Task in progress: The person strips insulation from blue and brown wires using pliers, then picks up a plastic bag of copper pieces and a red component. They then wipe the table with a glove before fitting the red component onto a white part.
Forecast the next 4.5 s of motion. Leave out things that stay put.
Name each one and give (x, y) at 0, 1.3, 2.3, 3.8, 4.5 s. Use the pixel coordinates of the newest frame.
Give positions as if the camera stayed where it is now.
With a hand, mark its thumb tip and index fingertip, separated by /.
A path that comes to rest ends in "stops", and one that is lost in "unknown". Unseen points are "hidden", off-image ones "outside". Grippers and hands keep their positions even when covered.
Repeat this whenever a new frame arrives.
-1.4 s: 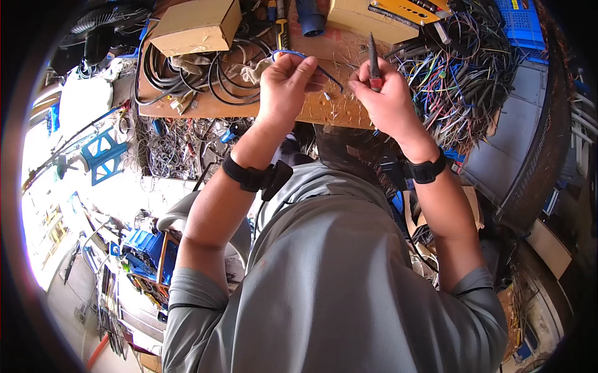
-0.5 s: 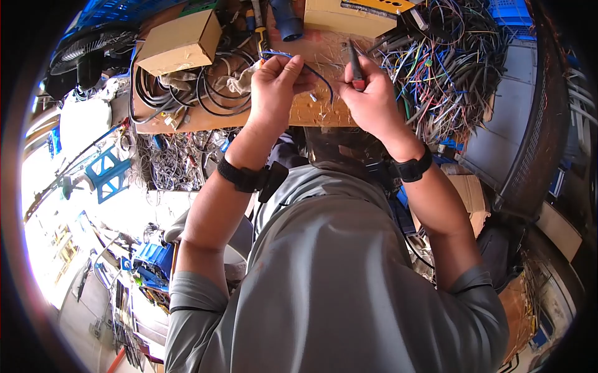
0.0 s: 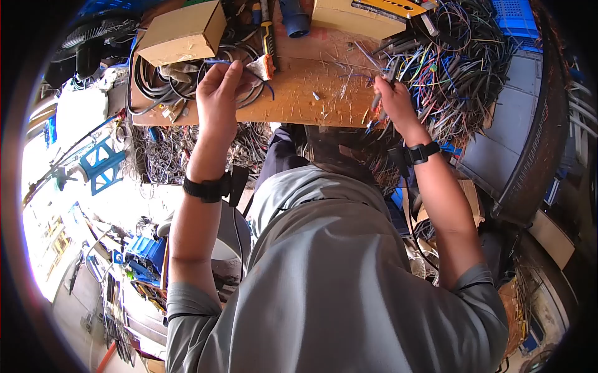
red-handled needle-nose pliers: (386, 80) (400, 81) (372, 83) (401, 106) (131, 185)
short blue wire: (242, 67) (254, 90) (293, 83) hidden hidden
left hand: (235, 65)/(241, 71) (244, 87)/(250, 95) (282, 75)/(286, 86) (194, 206)/(197, 200) (158, 249)/(159, 245)
right hand: (374, 81)/(374, 87) (396, 79)/(394, 74) (363, 83)/(362, 80) (395, 95)/(387, 83) (132, 187)/(131, 184)

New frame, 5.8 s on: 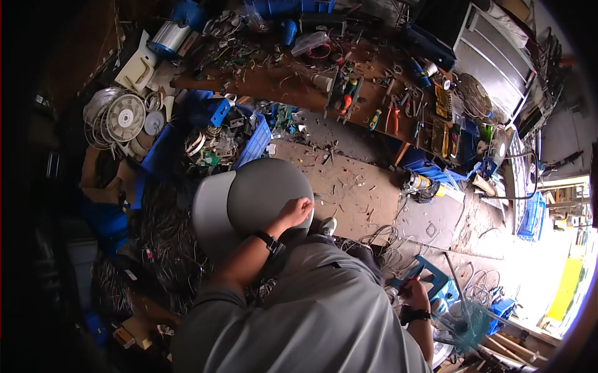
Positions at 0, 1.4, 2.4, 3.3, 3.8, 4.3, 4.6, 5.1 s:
red-handled needle-nose pliers: (409, 283) (364, 167) (312, 128) (298, 114) (292, 91) (296, 87) stops
short brown wire: hidden (272, 75) (253, 71) (250, 79) (271, 100) (273, 100) stops
left hand: (312, 204)/(310, 207) (270, 61)/(263, 62) (258, 64)/(254, 64) (250, 71)/(253, 72) (266, 102)/(267, 99) (269, 104)/(269, 101) (274, 97)/(276, 96) (277, 94)/(276, 94)
right hand: (407, 287)/(406, 282) (363, 175)/(361, 174) (308, 136)/(306, 131) (294, 124)/(290, 117) (276, 97)/(280, 95) (281, 92)/(286, 90) stops

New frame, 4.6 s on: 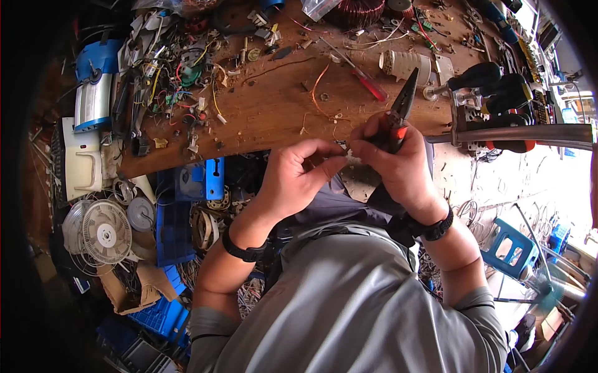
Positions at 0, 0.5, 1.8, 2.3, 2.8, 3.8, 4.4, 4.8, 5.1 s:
red-handled needle-nose pliers: (397, 117) (413, 115) (421, 115) (421, 117) (421, 112) (418, 116) (408, 113) (411, 112) (407, 107)
short brown wire: (344, 159) (356, 174) (354, 169) (358, 164) (353, 187) (355, 185) (355, 191) (345, 210) (348, 192)
left hand: (341, 164)/(340, 155) (351, 158)/(347, 158) (353, 157)/(345, 153) (359, 161)/(352, 157) (362, 158)/(354, 161) (361, 158)/(357, 158) (352, 146)/(356, 153) (347, 146)/(357, 153) (356, 150)/(358, 150)
right hand: (356, 146)/(368, 135) (367, 147)/(378, 138) (367, 152)/(384, 135) (369, 156)/(386, 137) (373, 150)/(388, 137) (372, 150)/(384, 130) (367, 149)/(379, 131) (372, 152)/(385, 131) (372, 141)/(382, 125)

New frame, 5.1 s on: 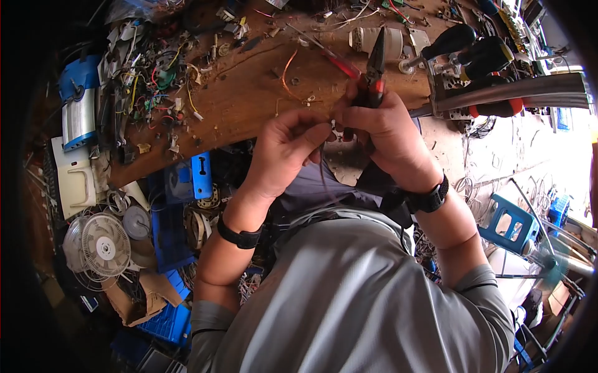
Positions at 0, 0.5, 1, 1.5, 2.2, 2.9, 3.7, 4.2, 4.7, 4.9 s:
red-handled needle-nose pliers: (374, 76) (368, 78) (370, 78) (354, 133) (354, 141) (367, 142) stops
short brown wire: (322, 173) (322, 181) (328, 153) (309, 128) (323, 138) (327, 166) (330, 144) (335, 143) (339, 156) (338, 151)
left hand: (325, 128)/(327, 128) (319, 128)/(326, 127) (322, 121)/(319, 115) (309, 136)/(300, 128) (322, 143)/(315, 136) (317, 139)/(323, 130) (326, 145)/(325, 138) (329, 139)/(327, 132) (325, 140)/(323, 133) (324, 136)/(324, 131)
right hand: (339, 116)/(349, 99) (337, 118)/(343, 102) (342, 113)/(345, 102) (367, 152)/(357, 121) (365, 156)/(360, 136) (377, 151)/(373, 128) (378, 156)/(366, 119) (373, 160)/(369, 145) (387, 154)/(376, 135) (385, 157)/(375, 139)

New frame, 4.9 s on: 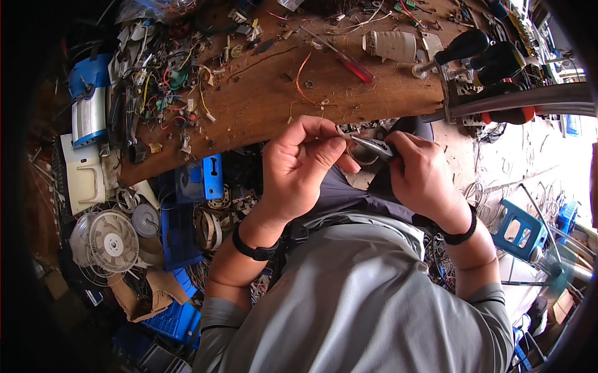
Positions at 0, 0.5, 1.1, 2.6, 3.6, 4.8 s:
red-handled needle-nose pliers: (377, 147) (377, 146) (382, 145) (389, 146) (390, 146) (385, 155)
short brown wire: (353, 157) (349, 150) (356, 158) (352, 171) (350, 180) (339, 146)
left hand: (340, 142)/(339, 136) (341, 142)/(339, 133) (347, 144)/(352, 132) (352, 144)/(358, 143) (338, 145)/(344, 146) (344, 150)/(341, 145)
right hand: (399, 163)/(389, 145) (398, 156)/(388, 139) (400, 159)/(391, 148) (405, 159)/(402, 144) (409, 163)/(394, 135) (396, 182)/(381, 165)

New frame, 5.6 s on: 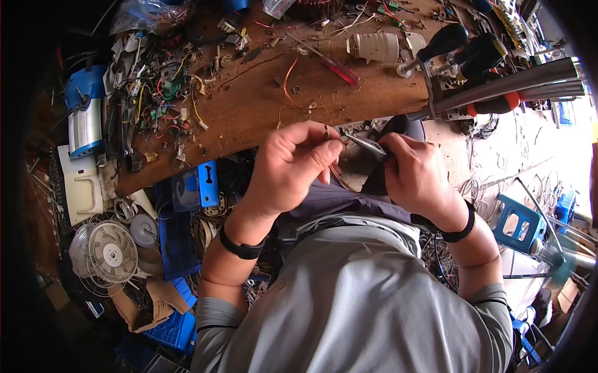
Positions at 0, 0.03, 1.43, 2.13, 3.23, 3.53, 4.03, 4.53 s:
red-handled needle-nose pliers: (372, 148) (372, 149) (363, 162) (375, 156) (371, 147) (369, 150) (365, 151) (383, 150)
short brown wire: (335, 173) (330, 166) (334, 151) (334, 194) (329, 187) (335, 188) (322, 149) (277, 122)
left hand: (337, 146)/(339, 145) (337, 146)/(338, 143) (326, 153)/(325, 149) (343, 161)/(349, 165) (327, 149)/(333, 151) (338, 148)/(342, 152) (310, 127)/(312, 124) (252, 109)/(266, 111)
right hand: (390, 163)/(386, 149) (391, 162)/(387, 150) (386, 185)/(374, 179) (390, 161)/(379, 129) (389, 154)/(381, 133) (388, 158)/(382, 137) (368, 176)/(372, 174) (373, 170)/(382, 170)

